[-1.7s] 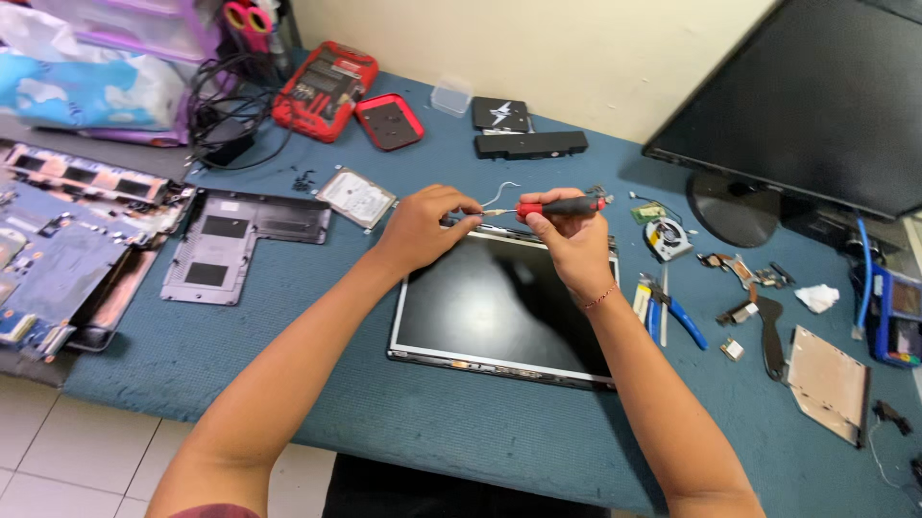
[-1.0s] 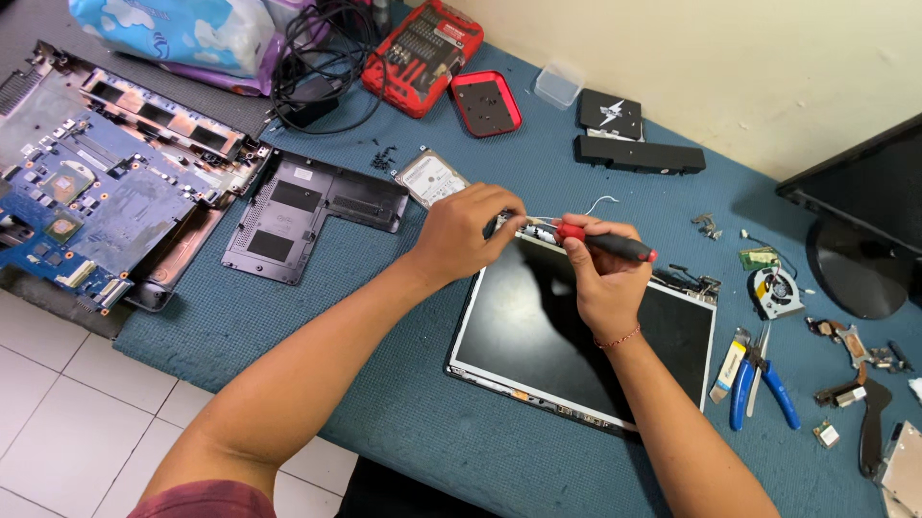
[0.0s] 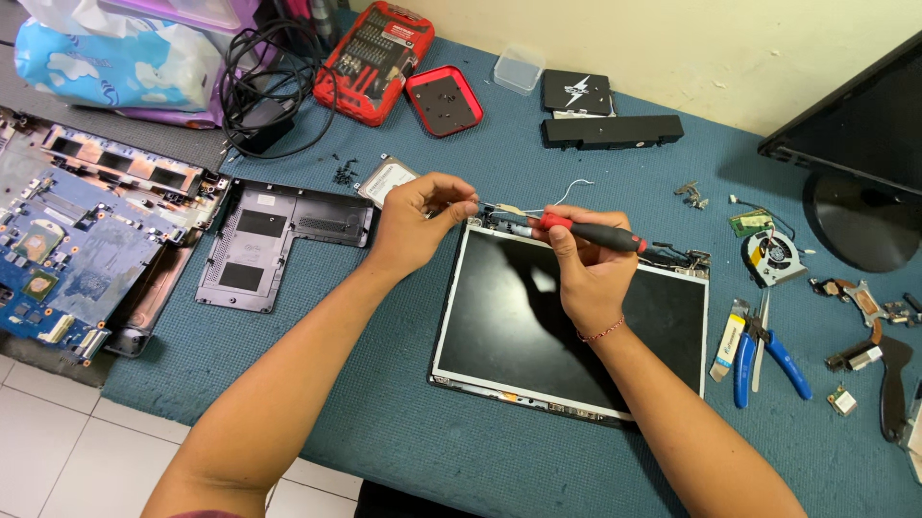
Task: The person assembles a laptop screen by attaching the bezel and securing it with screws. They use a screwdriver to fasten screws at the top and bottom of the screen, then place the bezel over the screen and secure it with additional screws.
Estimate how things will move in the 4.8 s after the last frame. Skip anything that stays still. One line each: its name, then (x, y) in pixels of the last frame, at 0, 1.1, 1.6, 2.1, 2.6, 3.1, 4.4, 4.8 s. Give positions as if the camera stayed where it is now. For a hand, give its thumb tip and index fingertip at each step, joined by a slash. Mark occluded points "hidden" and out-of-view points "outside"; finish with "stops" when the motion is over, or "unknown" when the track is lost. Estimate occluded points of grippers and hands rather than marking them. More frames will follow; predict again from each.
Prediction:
red and black screwdriver: (576, 230) (588, 222) (898, 163) (718, 197) (714, 191) (580, 228) (544, 229) (545, 227)
small metal hinge bracket: (691, 194) (691, 194) (691, 194) (691, 194) (686, 194) (556, 237) (479, 204) (483, 208)
left hand: (477, 205)/(474, 190) (496, 236)/(488, 187) (499, 250)/(499, 207) (498, 245)/(503, 212) (499, 245)/(503, 212) (514, 248)/(516, 213) (470, 219)/(474, 227) (471, 224)/(478, 228)
right hand: (558, 224)/(577, 218) (573, 215)/(585, 211) (857, 163)/(860, 180) (713, 210)/(708, 199) (697, 207)/(694, 205) (548, 250)/(552, 238) (528, 236)/(527, 231) (529, 237)/(526, 230)

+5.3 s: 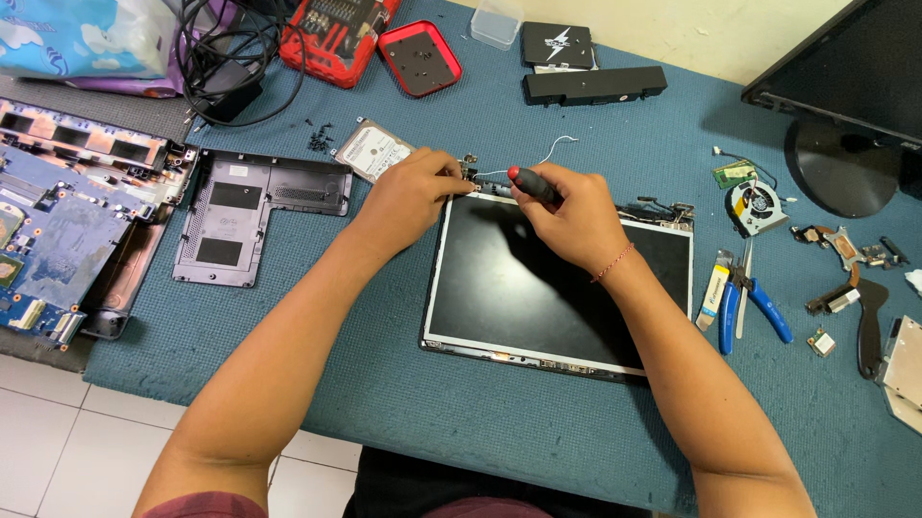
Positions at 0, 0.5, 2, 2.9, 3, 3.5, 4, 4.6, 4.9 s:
red and black screwdriver: (533, 184) (530, 188) (484, 183) (492, 173) (495, 168) (495, 162) (559, 116) (557, 138) (556, 137)
left hand: (447, 188)/(467, 192) (449, 181)/(471, 189) (450, 180)/(452, 173) (452, 181)/(459, 153) (451, 183)/(458, 155) (451, 184)/(456, 154) (470, 199)/(462, 192) (465, 193)/(462, 181) (460, 188)/(453, 174)
right hand: (519, 194)/(517, 188) (521, 200)/(514, 185) (489, 197)/(486, 184) (484, 190)/(492, 175) (488, 189)/(498, 172) (483, 189)/(497, 169) (555, 133)/(527, 115) (563, 132)/(560, 118) (562, 131)/(562, 116)

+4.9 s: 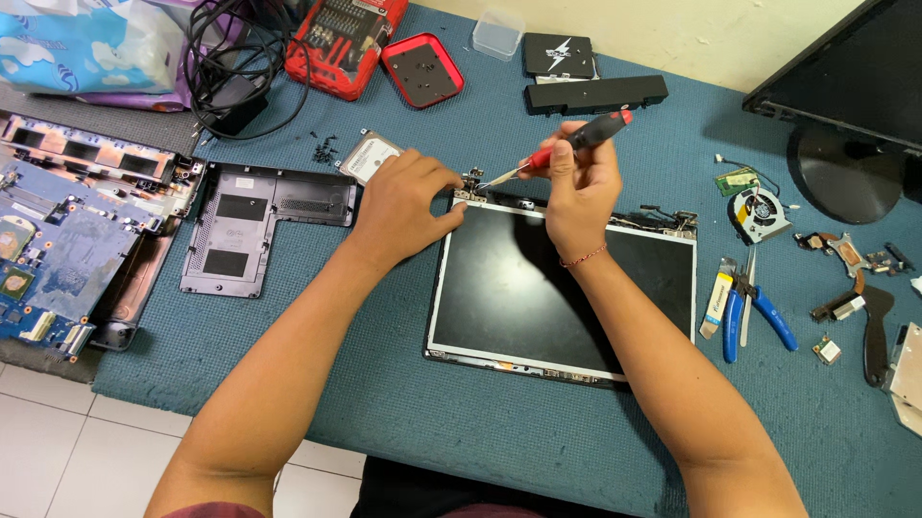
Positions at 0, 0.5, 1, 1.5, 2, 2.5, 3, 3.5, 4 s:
red and black screwdriver: (559, 148) (520, 151) (498, 140) (476, 128) (488, 122) (487, 128) (480, 134) stops
left hand: (464, 198)/(457, 185) (466, 204)/(452, 198) (462, 203)/(450, 197) (435, 174)/(434, 162) (520, 108)/(492, 101) (479, 108)/(523, 99) (505, 119)/(516, 95) (497, 116)/(519, 91) (465, 121)/(531, 113)
right hand: (565, 143)/(564, 127) (506, 157)/(516, 136) (483, 148)/(489, 124) (451, 148)/(476, 132) (450, 154)/(481, 133) (470, 157)/(474, 150) (452, 170)/(476, 149) (462, 166)/(469, 160) (470, 164)/(465, 159)

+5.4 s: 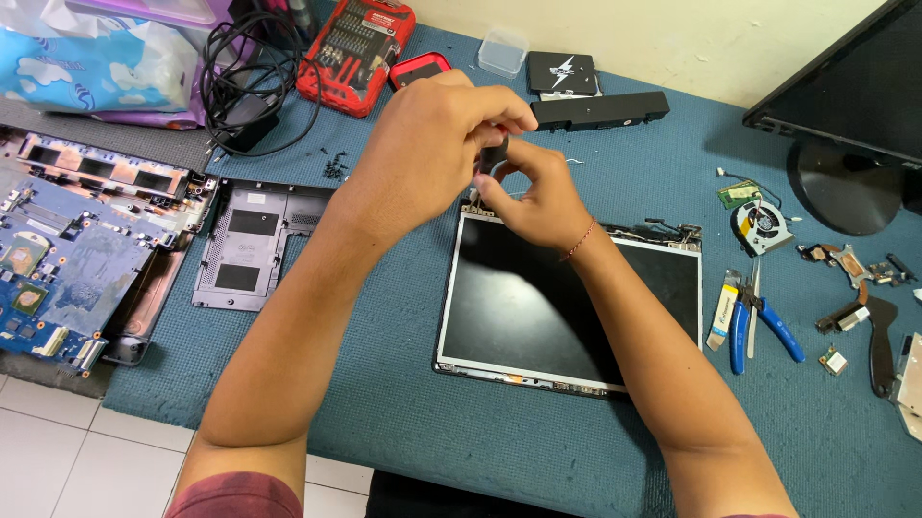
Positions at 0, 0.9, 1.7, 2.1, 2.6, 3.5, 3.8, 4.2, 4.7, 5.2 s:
red and black screwdriver: (491, 155) (487, 147) (492, 151) (495, 155) (497, 154) (494, 151) (492, 150) (494, 151) (497, 155) (622, 81)
left hand: (475, 138)/(527, 126) (487, 139)/(527, 125) (522, 143)/(530, 118) (481, 148)/(538, 144) (507, 140)/(529, 129) (491, 142)/(525, 112) (473, 134)/(527, 111) (497, 154)/(531, 100) (484, 148)/(538, 141) (510, 179)/(530, 146)
right hand: (482, 177)/(479, 168) (476, 173)/(481, 170) (474, 173)/(495, 164) (483, 181)/(483, 161) (466, 186)/(504, 170) (462, 188)/(507, 169) (477, 179)/(471, 170) (467, 184)/(498, 179) (477, 180)/(488, 168) (625, 70)/(619, 76)

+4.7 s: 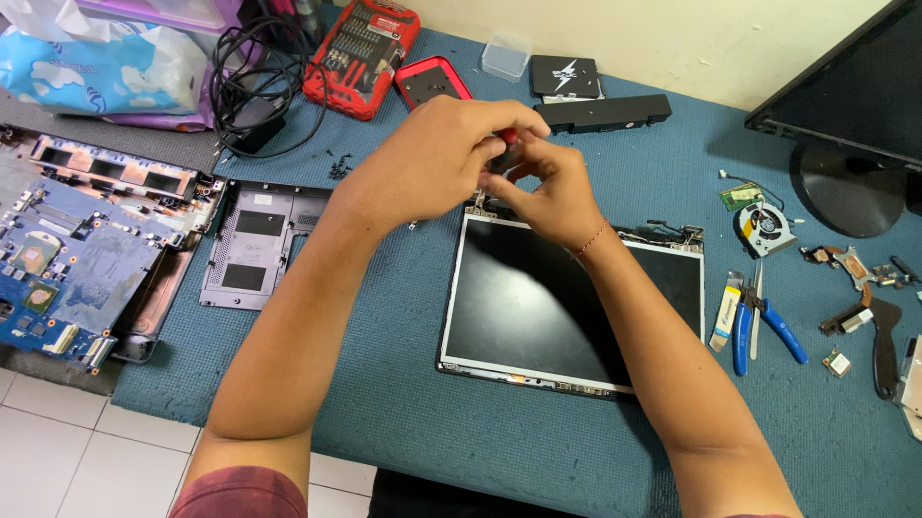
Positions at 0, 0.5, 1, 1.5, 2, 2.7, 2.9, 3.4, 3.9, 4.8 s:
red and black screwdriver: (500, 155) (623, 82) (638, 84) (623, 90) (647, 76) (656, 73) (661, 72) (648, 76) (644, 80) (511, 147)
tiny black screw: hidden hidden hidden hidden hidden (544, 101) (540, 100) (527, 93) (522, 126) hidden
left hand: (487, 148)/(540, 142) (512, 179)/(533, 147) (541, 118)/(544, 124) (526, 106)/(524, 123) (526, 88)/(534, 92) (544, 107)/(548, 85) (541, 104)/(545, 80) (529, 96)/(530, 70) (558, 157)/(538, 61) (481, 198)/(484, 184)
right hand: (480, 181)/(491, 168) (626, 72)/(621, 78) (641, 70)/(638, 75) (636, 74)/(632, 76) (665, 63)/(660, 65) (680, 58)/(676, 60) (686, 56)/(679, 62) (669, 69)/(670, 55) (665, 69)/(664, 66) (491, 171)/(506, 144)

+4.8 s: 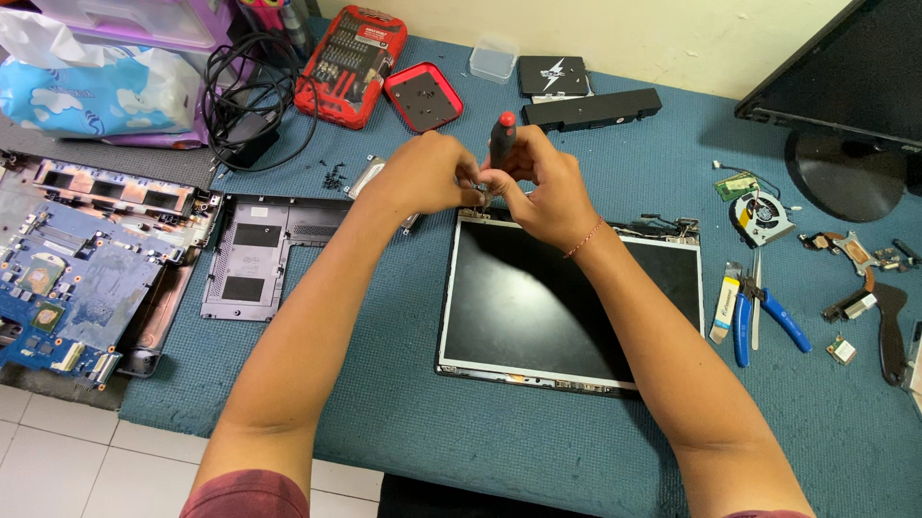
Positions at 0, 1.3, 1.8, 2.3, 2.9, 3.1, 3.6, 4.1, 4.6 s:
red and black screwdriver: (498, 148) (504, 157) (509, 162) (502, 157) (507, 158) (506, 159) (502, 164) stops
left hand: (473, 200)/(476, 186) (497, 130)/(528, 138) (538, 161)/(527, 128) (484, 132)/(535, 133) (497, 140)/(539, 112) (505, 124)/(539, 95) (515, 144)/(538, 108) (526, 155)/(541, 110) (529, 152)/(545, 130)
right hand: (480, 173)/(493, 145) (489, 185)/(496, 172) (482, 186)/(520, 178) (493, 181)/(492, 164) (488, 184)/(484, 141) (492, 183)/(507, 173) (486, 191)/(490, 155) (479, 192)/(514, 182) (485, 192)/(486, 173)

